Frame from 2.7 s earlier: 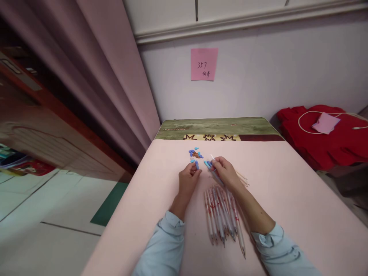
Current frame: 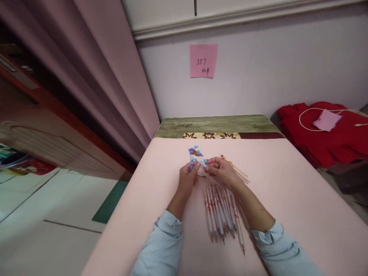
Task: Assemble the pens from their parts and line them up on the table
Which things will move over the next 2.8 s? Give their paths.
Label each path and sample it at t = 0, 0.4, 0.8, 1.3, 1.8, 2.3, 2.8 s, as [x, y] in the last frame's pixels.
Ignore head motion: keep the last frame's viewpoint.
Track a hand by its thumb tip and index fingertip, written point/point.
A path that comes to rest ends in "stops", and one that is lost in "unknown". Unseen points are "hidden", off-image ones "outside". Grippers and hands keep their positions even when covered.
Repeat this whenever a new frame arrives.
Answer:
blue pen with purple-blue top: [191, 168] [187, 170] [187, 175] [181, 190] [169, 200] [166, 204] hidden
thin white pen refill: [202, 165] [206, 177] stops
left hand: [200, 164]/[201, 165] [188, 160]/[189, 168] [194, 171]/[192, 176] [186, 182]/[184, 186] [175, 200]/[169, 200] [161, 199]/[162, 202] [171, 195]/[170, 193]
right hand: [205, 169]/[207, 164] [219, 165]/[220, 168] [220, 175]/[218, 174] [222, 173]/[220, 170] [222, 171]/[222, 170] [219, 171]/[220, 173] [219, 168]/[220, 170]

